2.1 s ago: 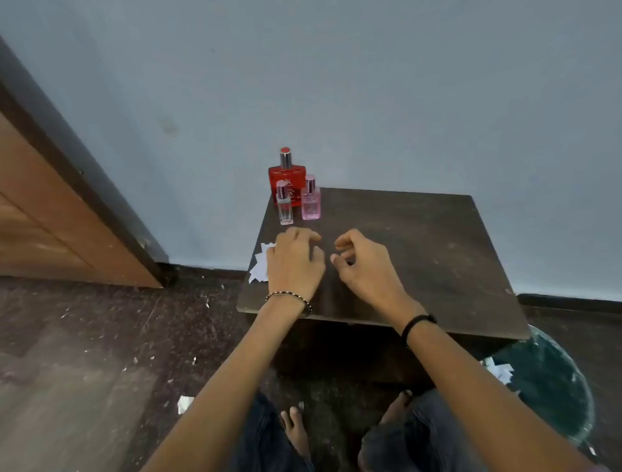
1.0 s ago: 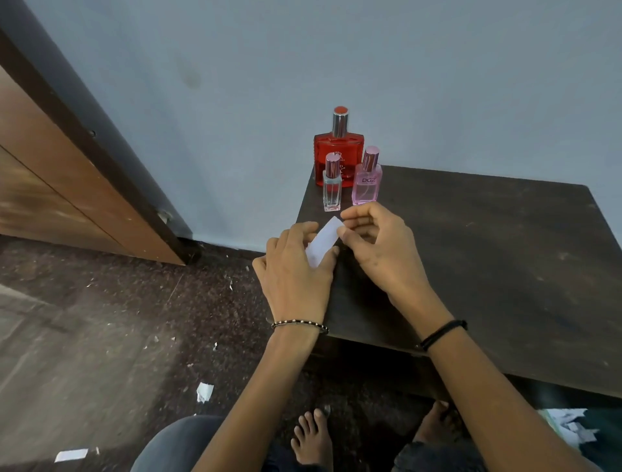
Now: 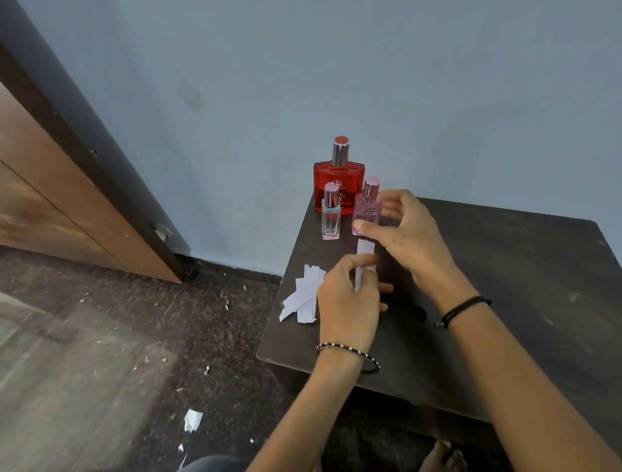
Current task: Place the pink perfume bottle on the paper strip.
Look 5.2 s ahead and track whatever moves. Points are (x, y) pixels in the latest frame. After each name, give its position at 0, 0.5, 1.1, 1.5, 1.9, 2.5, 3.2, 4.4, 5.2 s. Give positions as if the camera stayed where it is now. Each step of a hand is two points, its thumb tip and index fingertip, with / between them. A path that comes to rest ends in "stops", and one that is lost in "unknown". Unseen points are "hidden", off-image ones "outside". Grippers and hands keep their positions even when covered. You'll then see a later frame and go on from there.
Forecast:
pink perfume bottle: (366, 212) (397, 219) (466, 281) (485, 279) (486, 287) (474, 282) (460, 284) (492, 276) (487, 282)
pink perfume bottle's cap: (371, 189) (410, 190) (459, 239) (441, 229) (432, 228) (430, 231) stops
white paper strip: (363, 261) (370, 261) (456, 230) (436, 254) (430, 246) (428, 246) (430, 254) stops
left hand: (366, 263)/(376, 256) (376, 262)/(388, 253) (453, 218)/(460, 248) (443, 223)/(450, 236) (433, 219)/(440, 227) (432, 223)/(437, 231) (431, 226)/(441, 236) (423, 227)/(432, 235) (424, 227)/(431, 233)
right hand: (353, 223)/(375, 194) (383, 225)/(397, 211) (458, 262)/(440, 262) (459, 270)/(455, 272) (475, 258)/(449, 247) (469, 247)/(442, 235) (432, 273)/(441, 240) (450, 279)/(498, 252) (514, 236)/(466, 262)

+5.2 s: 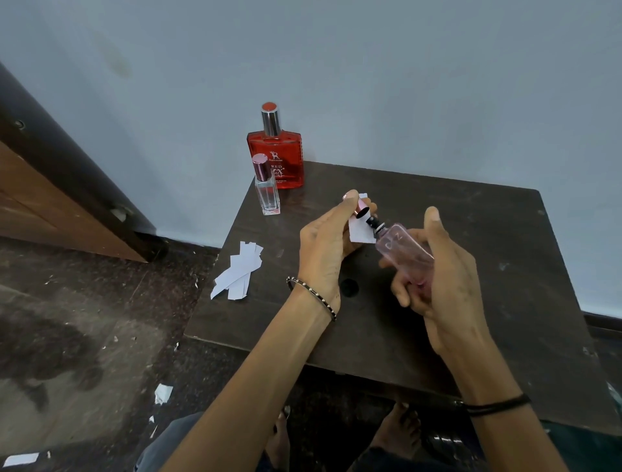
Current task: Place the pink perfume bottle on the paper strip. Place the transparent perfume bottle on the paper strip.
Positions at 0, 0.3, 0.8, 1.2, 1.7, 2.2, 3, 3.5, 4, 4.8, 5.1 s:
pink perfume bottle: (407, 255) (408, 249) (398, 248) (401, 239) (407, 240) (418, 231) (374, 171) (372, 177) stops
pink perfume bottle's cap: (360, 207) (363, 207) (371, 208) (381, 206) (389, 199) (409, 188) (374, 135) (378, 149) stops
white paper strip: (360, 226) (364, 226) (364, 229) (389, 196) (373, 218) (356, 215) (364, 211) (362, 214) (361, 217) (356, 217) (356, 217)
left hand: (355, 200)/(367, 206) (359, 200)/(371, 204) (366, 201)/(379, 206) (377, 204)/(384, 212) (370, 193)/(390, 205) (354, 223)/(349, 192) (359, 215)/(347, 205) (348, 207)/(347, 207) (349, 229)/(341, 215) (306, 212)/(305, 217) (243, 216)/(246, 226)
right hand: (435, 207)/(392, 235) (410, 227)/(399, 241) (403, 228)/(393, 231) (412, 224)/(416, 221) (419, 226)/(416, 228) (431, 226)/(431, 218) (369, 169)/(382, 153) (369, 185)/(380, 164) (384, 207)/(398, 175) (308, 248)/(315, 226) (244, 278)/(255, 241)

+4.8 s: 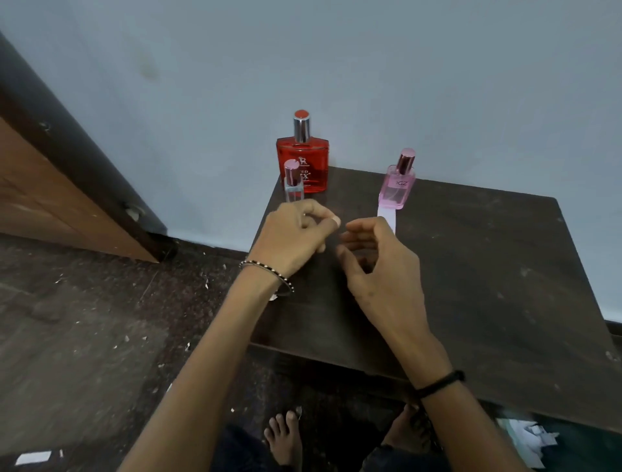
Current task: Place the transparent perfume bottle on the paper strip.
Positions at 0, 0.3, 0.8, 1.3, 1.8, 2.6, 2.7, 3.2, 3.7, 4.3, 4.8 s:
transparent perfume bottle: (294, 193) (294, 193) (294, 193) (294, 193) (294, 193) (296, 193) (307, 196) (416, 235) (430, 249) (444, 252) (459, 245)
transparent bottle's pink cap: (293, 172) (293, 172) (293, 172) (293, 172) (293, 172) (295, 172) (307, 172) (419, 197) (428, 210) (408, 193) (422, 197)
white paper strip: (265, 276) (265, 276) (267, 276) (295, 250) (326, 230) (318, 269) (322, 270) (356, 233) (407, 227) (392, 212) (414, 214)
left hand: (336, 216)/(334, 221) (272, 219)/(275, 228) (255, 228)/(259, 238) (280, 208)/(286, 226) (319, 226)/(327, 221) (292, 256)/(308, 253) (307, 254)/(316, 254) (343, 223)/(365, 220) (414, 200)/(424, 215) (403, 184)/(411, 192) (414, 192)/(420, 197)
right hand: (338, 251)/(346, 230) (277, 280)/(287, 244) (271, 282)/(268, 259) (306, 251)/(296, 240) (333, 240)/(320, 228) (281, 187)/(303, 199) (290, 188)/(310, 192) (402, 226)/(399, 231) (418, 238)/(411, 238) (422, 236)/(417, 239) (423, 234)/(430, 228)

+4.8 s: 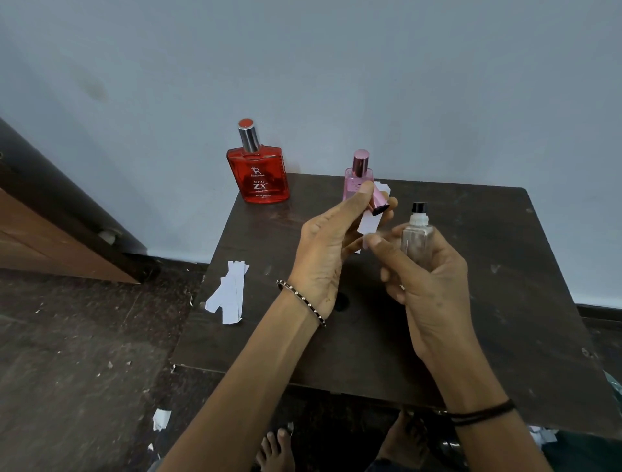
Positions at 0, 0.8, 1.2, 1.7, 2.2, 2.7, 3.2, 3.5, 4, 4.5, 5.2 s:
transparent perfume bottle: (416, 248) (414, 261) (416, 263) (398, 263) (424, 258) (416, 266) (409, 254) (406, 264) (399, 269) (395, 269) (428, 243)
transparent bottle's pink cap: (376, 200) (357, 203) (365, 205) (370, 210) (365, 207) (370, 210) (371, 212) (374, 215) (374, 221) (368, 219) (367, 206)
white paper strip: (370, 218) (362, 222) (371, 225) (376, 235) (375, 230) (378, 233) (378, 235) (378, 241) (379, 246) (376, 245) (378, 220)
left hand: (365, 195)/(377, 200) (350, 190)/(365, 199) (356, 194)/(370, 201) (365, 198)/(378, 212) (357, 194)/(367, 205) (363, 198)/(373, 208) (366, 200)/(376, 212) (370, 205)/(377, 216) (373, 211)/(378, 224) (369, 209)/(373, 221) (362, 194)/(377, 200)
right hand: (374, 240)/(385, 232) (421, 233)/(388, 228) (425, 225)/(395, 221) (404, 232)/(395, 222) (414, 233)/(398, 217) (415, 233)/(391, 221) (394, 247)/(395, 210) (380, 255)/(390, 221) (376, 263)/(386, 229) (375, 265)/(384, 223) (406, 254)/(425, 235)

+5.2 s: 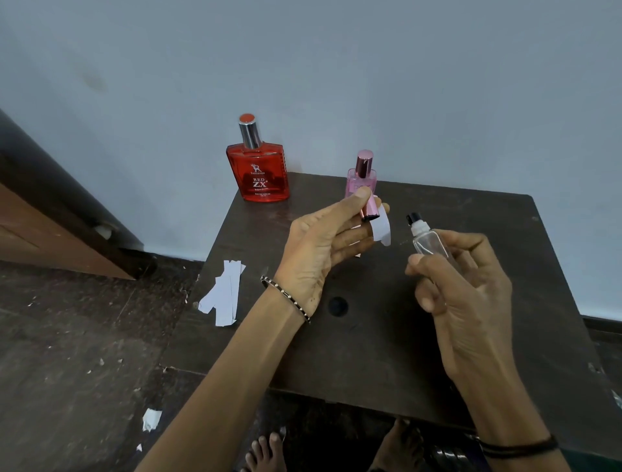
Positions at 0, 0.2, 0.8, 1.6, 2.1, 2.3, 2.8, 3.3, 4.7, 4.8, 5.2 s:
transparent perfume bottle: (431, 249) (427, 256) (437, 254) (396, 274) (399, 259) (404, 256) (417, 255) (421, 253) (468, 243) (468, 247) (441, 195)
transparent bottle's pink cap: (369, 208) (375, 212) (370, 209) (381, 213) (392, 218) (401, 215) (416, 210) (421, 207) (483, 199) (487, 204) (459, 159)
white paper strip: (381, 224) (387, 234) (384, 230) (392, 228) hidden hidden hidden hidden (411, 244) (412, 238) (410, 217)
left hand: (364, 196)/(380, 203) (370, 200)/(387, 208) (366, 198)/(381, 206) (371, 203)/(384, 212) (389, 213)/(395, 224) (397, 209)/(403, 223) (410, 208)/(415, 227) (393, 195)/(408, 216) (407, 266)/(399, 256) (413, 265)/(402, 246) (432, 249)/(405, 230)
right hand: (409, 260)/(429, 240) (398, 261)/(418, 235) (432, 253)/(433, 223) (403, 266)/(386, 249) (400, 265)/(422, 234) (404, 261)/(430, 231) (412, 258)/(442, 230) (408, 256)/(453, 227) (457, 245)/(499, 230) (455, 246)/(493, 228) (429, 192)/(456, 181)

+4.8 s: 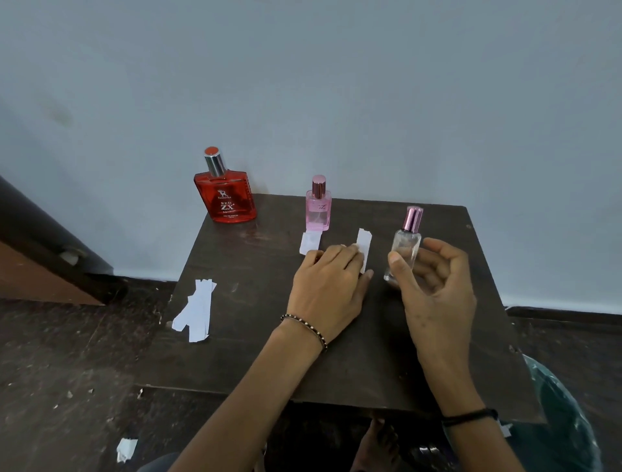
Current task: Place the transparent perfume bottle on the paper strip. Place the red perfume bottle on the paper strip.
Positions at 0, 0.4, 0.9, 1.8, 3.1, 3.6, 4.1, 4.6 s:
transparent perfume bottle: (403, 254) (385, 211) (365, 205) (363, 210) (353, 211) stops
transparent bottle's pink cap: (412, 219) (394, 181) (370, 181) (366, 184) (360, 187) stops
white paper strip: (363, 248) (362, 230) (359, 228) hidden (352, 241) stops
white paper strip: (200, 313) (200, 313) (200, 313) (200, 313) (201, 314) (205, 302) (209, 288) (213, 278)
white paper strip: hidden hidden hidden hidden hidden hidden (182, 323) (204, 320)
left hand: (367, 272)/(358, 256) (381, 257)/(360, 241) (375, 256)/(359, 244) (367, 262)/(359, 232) (165, 270)/(188, 259) (165, 265)/(184, 258) (171, 268)/(187, 264) (183, 276)/(196, 282)
right hand: (396, 254)/(426, 237) (376, 207)/(398, 197) (353, 202)/(379, 196) (350, 216)/(380, 206) (190, 342)/(197, 292) (194, 311)/(202, 295) (199, 293)/(203, 291) (218, 271)/(219, 278)

